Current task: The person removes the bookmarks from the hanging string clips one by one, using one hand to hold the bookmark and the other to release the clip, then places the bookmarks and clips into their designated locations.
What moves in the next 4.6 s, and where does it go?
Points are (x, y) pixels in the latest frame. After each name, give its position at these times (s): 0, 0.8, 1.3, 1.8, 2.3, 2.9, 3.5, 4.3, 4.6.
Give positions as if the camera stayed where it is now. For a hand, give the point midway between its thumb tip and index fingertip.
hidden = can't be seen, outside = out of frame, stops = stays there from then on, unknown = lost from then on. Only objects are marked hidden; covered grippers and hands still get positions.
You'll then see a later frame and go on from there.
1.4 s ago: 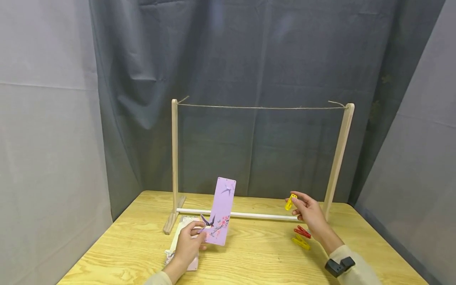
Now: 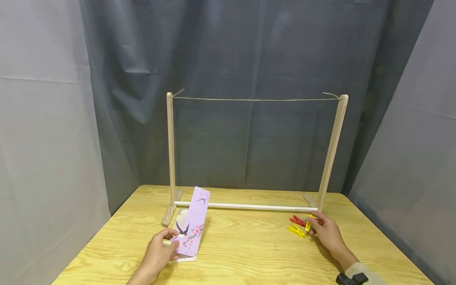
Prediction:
purple bookmark with swallows and blossoms: (195, 222) (192, 234) (191, 238) stops
left hand: (187, 235) (188, 243) (188, 246) (187, 245) stops
right hand: (313, 213) (309, 219) (309, 219) (308, 220) stops

